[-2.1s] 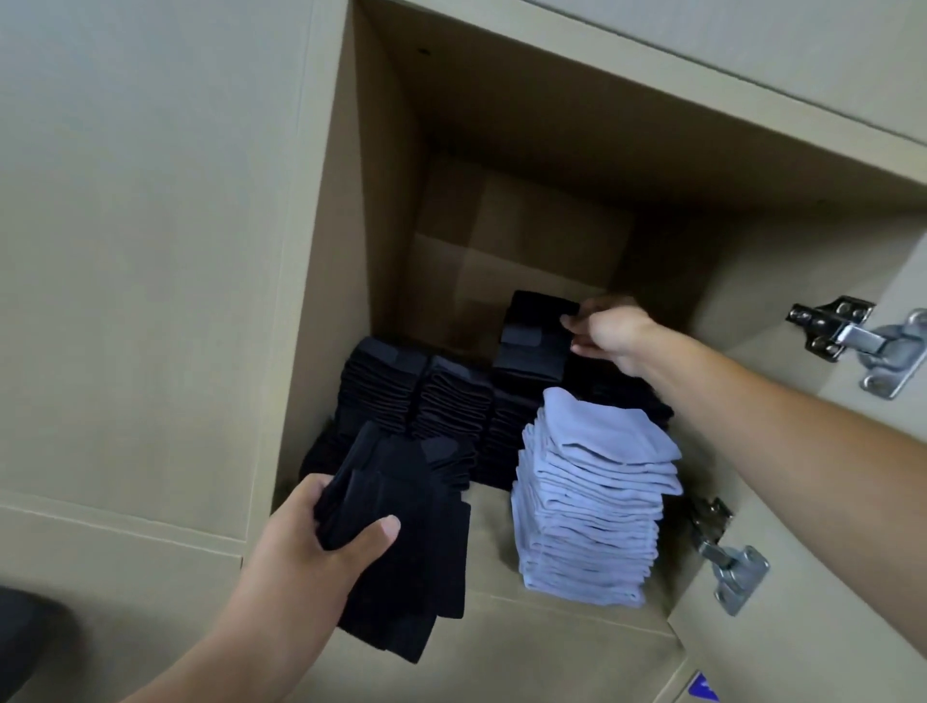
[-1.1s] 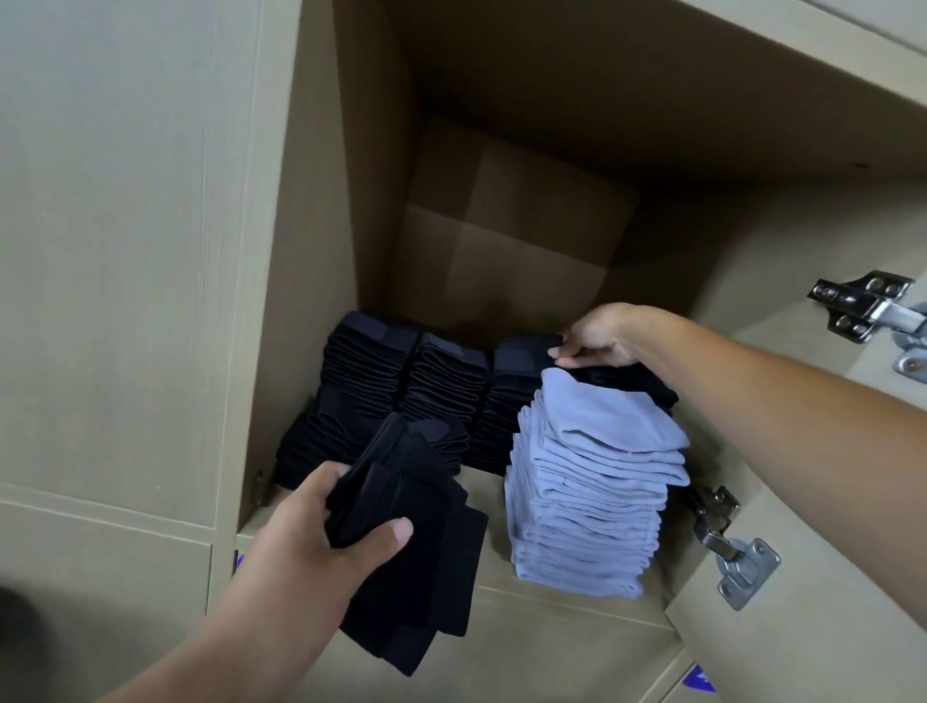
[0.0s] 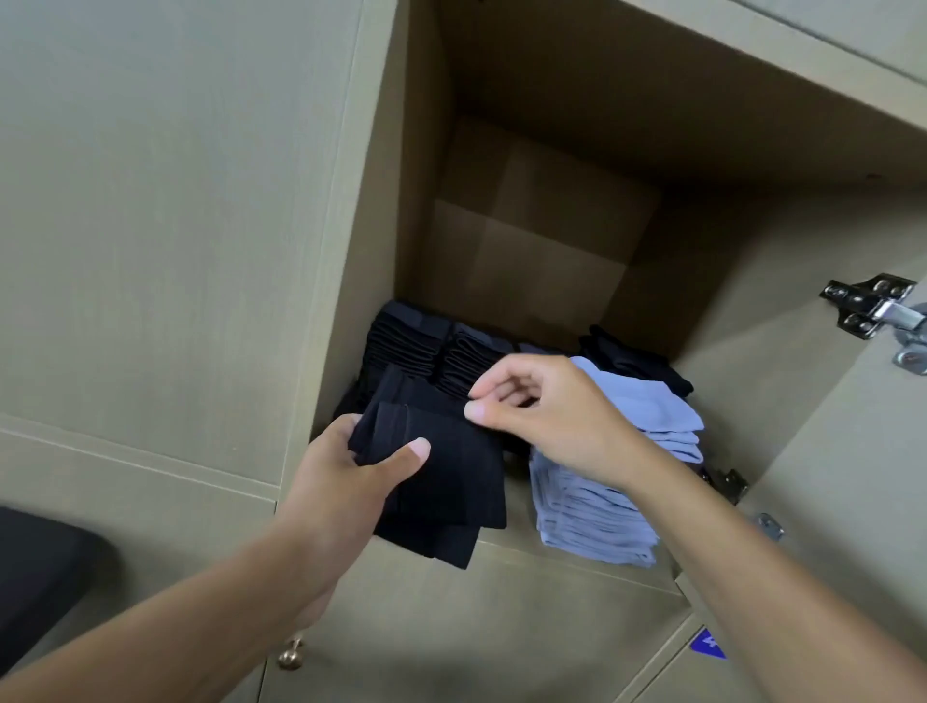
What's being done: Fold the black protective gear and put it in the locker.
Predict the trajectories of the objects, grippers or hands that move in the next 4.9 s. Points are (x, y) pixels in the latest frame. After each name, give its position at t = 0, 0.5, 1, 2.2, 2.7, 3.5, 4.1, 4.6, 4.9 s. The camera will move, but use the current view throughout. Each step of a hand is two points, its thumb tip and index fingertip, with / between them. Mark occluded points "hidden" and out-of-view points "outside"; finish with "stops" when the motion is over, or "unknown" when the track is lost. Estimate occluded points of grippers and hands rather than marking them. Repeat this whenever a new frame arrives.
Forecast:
black folded wrist guard: (440, 464) (445, 476) (486, 383) (452, 404) (455, 397) (430, 297) (414, 308) stops
black folded wrist guard: hidden hidden (420, 477) (423, 482) (434, 508) (406, 496) (402, 504) (400, 490) (419, 488)
left hand: (426, 437)/(413, 427) (407, 441)/(420, 449) (394, 443)/(414, 443) (426, 448)/(407, 410) (437, 468)/(415, 431) (413, 480)/(391, 450) (413, 483)/(390, 455) (397, 464)/(385, 441) (407, 468)/(402, 437)
right hand: (467, 413)/(474, 403) (466, 434)/(465, 438) (534, 356)/(527, 348) (496, 397)/(490, 417) (469, 413)/(489, 365) (454, 302)/(449, 288) (432, 315)/(438, 306) (442, 322)/(445, 328) (435, 389)/(427, 386)

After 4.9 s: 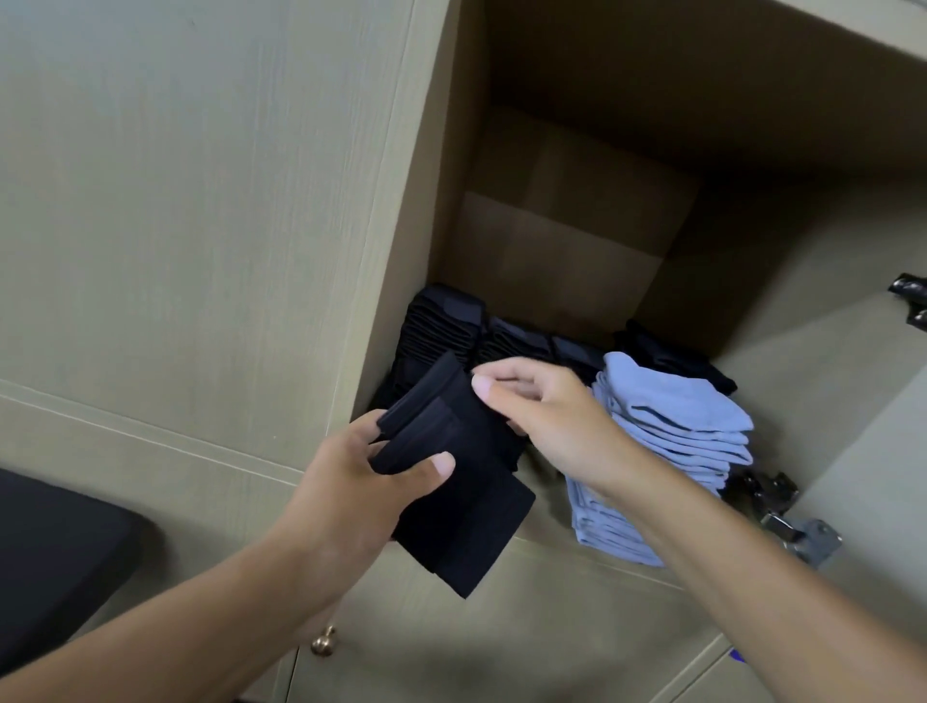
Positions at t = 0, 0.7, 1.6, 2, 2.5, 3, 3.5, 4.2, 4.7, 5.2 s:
black folded wrist guard: (458, 483) (454, 447) (434, 403) (452, 409) (523, 361) (557, 291) (523, 321) (509, 326) (518, 329) (518, 329)
black folded wrist guard: hidden (423, 495) (419, 475) (461, 493) (474, 486) (460, 477) (453, 480) (435, 474) (414, 446) (446, 423)
left hand: (447, 462)/(442, 430) (379, 414)/(416, 443) (422, 421)/(406, 410) (456, 437)/(438, 426) (469, 466)/(455, 453) (457, 454)/(441, 443) (451, 455)/(436, 448) (436, 449)/(421, 435) (415, 431)/(402, 430) (496, 463)/(467, 411)
right hand: (474, 382)/(465, 380) (479, 471)/(466, 430) (484, 403)/(492, 378) (487, 411)/(494, 366) (550, 353)/(553, 326) (576, 284)/(581, 269) (539, 321)/(537, 310) (516, 322)/(529, 317) (474, 363)/(459, 383) (484, 397)/(464, 392)

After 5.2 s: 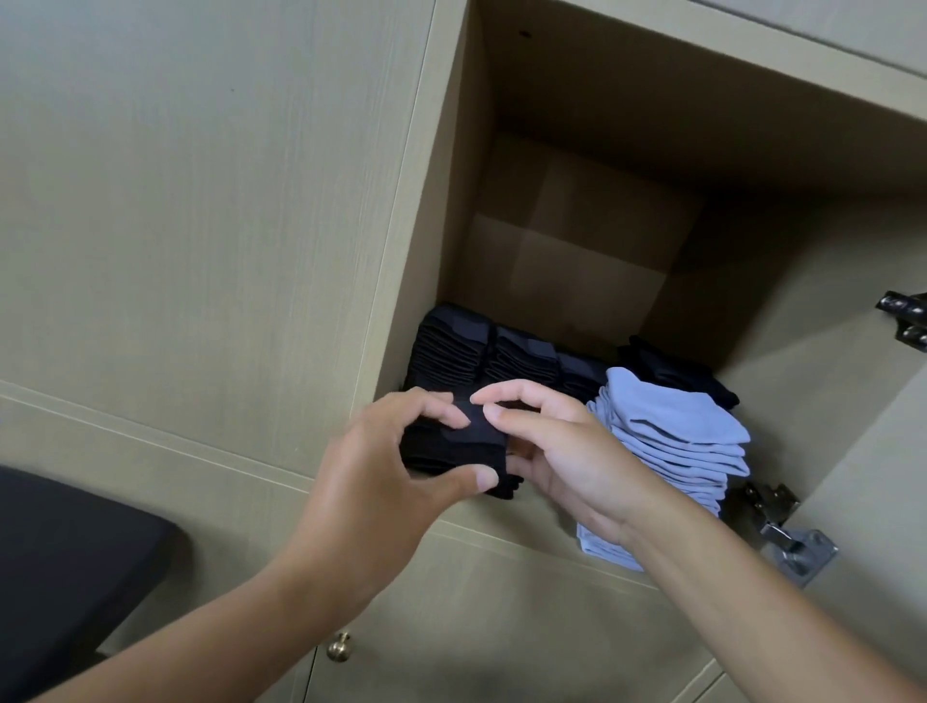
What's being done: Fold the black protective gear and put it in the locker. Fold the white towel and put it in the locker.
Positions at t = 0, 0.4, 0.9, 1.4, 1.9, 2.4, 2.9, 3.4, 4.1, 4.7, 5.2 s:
black folded wrist guard: (453, 435) (464, 411) (526, 374) (598, 309) (601, 323) (595, 350) (590, 359) (583, 364) stops
left hand: (498, 472)/(472, 424) (426, 426)/(423, 409) (445, 474)/(454, 470) (469, 507)/(488, 513) (472, 517)/(490, 518) (476, 526)/(495, 516) (478, 531)/(498, 518) (486, 536)/(493, 526) (440, 535)/(439, 541) (264, 561)/(261, 562) outside
right hand: (488, 412)/(470, 407) (497, 414)/(481, 405) (541, 376)/(539, 350) (621, 298)/(604, 281) (616, 325)/(614, 310) (630, 354)/(613, 344) (630, 366)/(612, 360) (612, 370)/(605, 371) (521, 376)/(524, 387) (344, 586)/(343, 568) (143, 696)/(151, 668)

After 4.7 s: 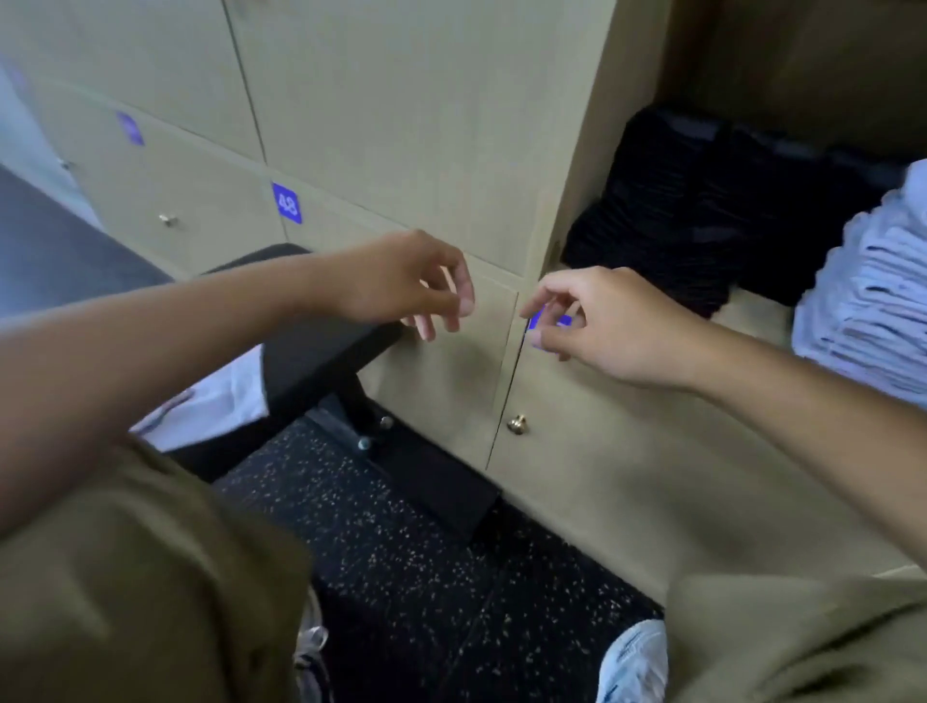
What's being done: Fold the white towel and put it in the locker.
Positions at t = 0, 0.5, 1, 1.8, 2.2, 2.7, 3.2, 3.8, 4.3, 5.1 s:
small white towel: (210, 403) (210, 403) (182, 398) (272, 325) (330, 312) (433, 236) (511, 216) (573, 245) (537, 254) (585, 229)
left hand: (465, 307)/(463, 309) (246, 356)/(263, 315) (155, 394)/(182, 346) (245, 333)/(263, 306) (307, 310)/(290, 285) (389, 229)/(396, 256) (489, 196)/(500, 227) (445, 189)/(438, 203) (489, 184)/(474, 197) (636, 152)/(575, 180)
right hand: (525, 336)/(526, 325) (391, 366)/(395, 355) (322, 381)/(332, 373) (280, 325)/(299, 298) (341, 321)/(353, 296) (425, 248)/(432, 233) (521, 168)/(497, 196) (675, 188)/(676, 220) (607, 217)/(594, 243) (685, 106)/(593, 187)

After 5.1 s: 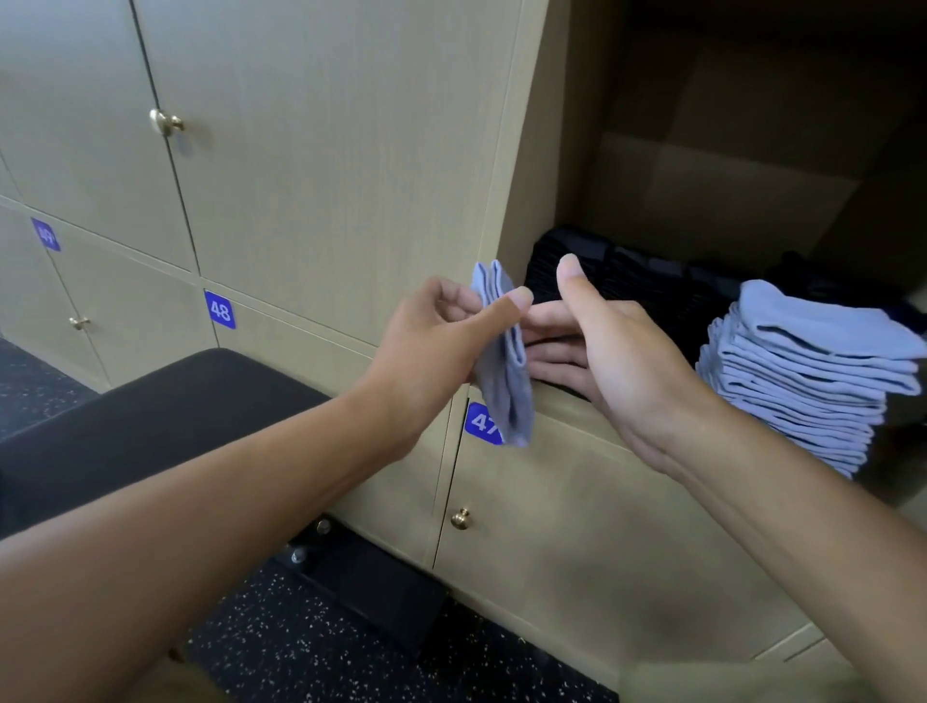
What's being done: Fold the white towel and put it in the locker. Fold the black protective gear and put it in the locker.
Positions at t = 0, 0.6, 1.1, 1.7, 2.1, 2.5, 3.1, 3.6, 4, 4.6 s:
small white towel: (503, 352) (563, 303) (674, 268) (810, 273) (825, 304) (805, 302) (796, 303) stops
left hand: (534, 299)/(490, 312) (515, 290)/(502, 240) (635, 258)/(634, 240) (767, 276)/(769, 254) (789, 299)/(777, 285) (767, 285)/(762, 288) (589, 334)/(590, 337) (420, 371)/(416, 375) (230, 382)/(227, 376) outside
right hand: (567, 265)/(505, 320) (597, 284)/(616, 249) (703, 275)/(713, 225) (859, 279)/(876, 239) (879, 309)/(882, 287) (868, 290)/(849, 294) (672, 283)/(663, 295) (477, 377)/(473, 377) (318, 419)/(315, 409) (64, 523)/(80, 508)

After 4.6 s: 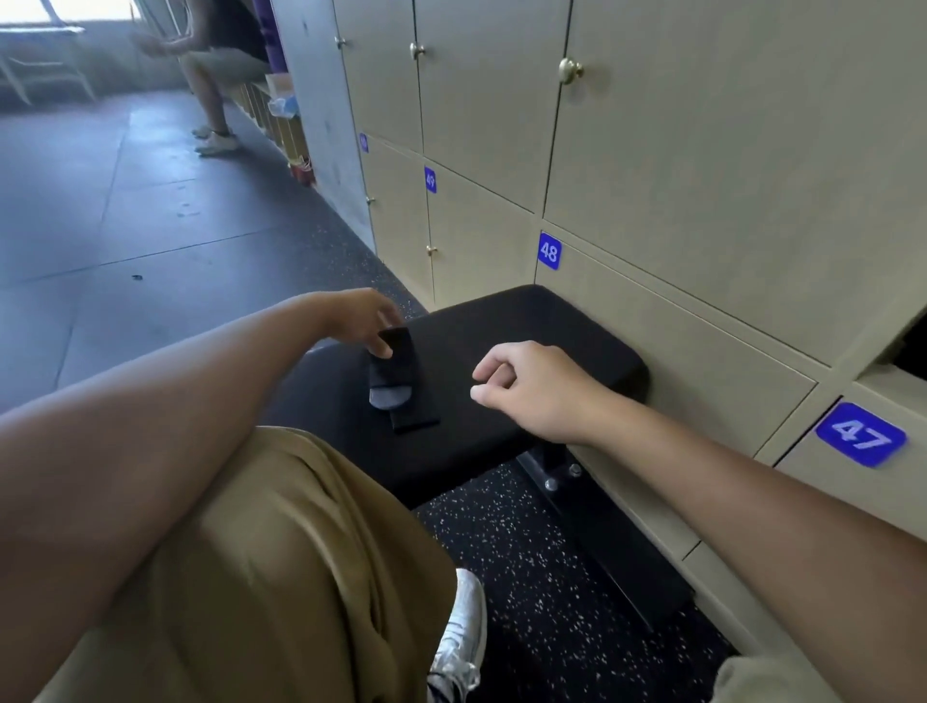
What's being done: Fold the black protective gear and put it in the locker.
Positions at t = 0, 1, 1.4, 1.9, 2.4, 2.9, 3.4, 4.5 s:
long black velcro strap: (397, 377) (516, 327) (633, 293) (724, 298) (805, 330) (895, 315) outside outside
left hand: (384, 357)/(397, 333) (512, 282)/(504, 286) (598, 251)/(580, 264) (665, 252)/(675, 285) (737, 254)/(742, 291) (829, 267)/(805, 303) (837, 306)/(832, 315) outside
right hand: (472, 386)/(475, 380) (529, 338)/(542, 324) (585, 362)/(649, 280) (673, 357)/(711, 303) (769, 308)/(772, 291) (869, 301)/(868, 300) (908, 337)/outside outside

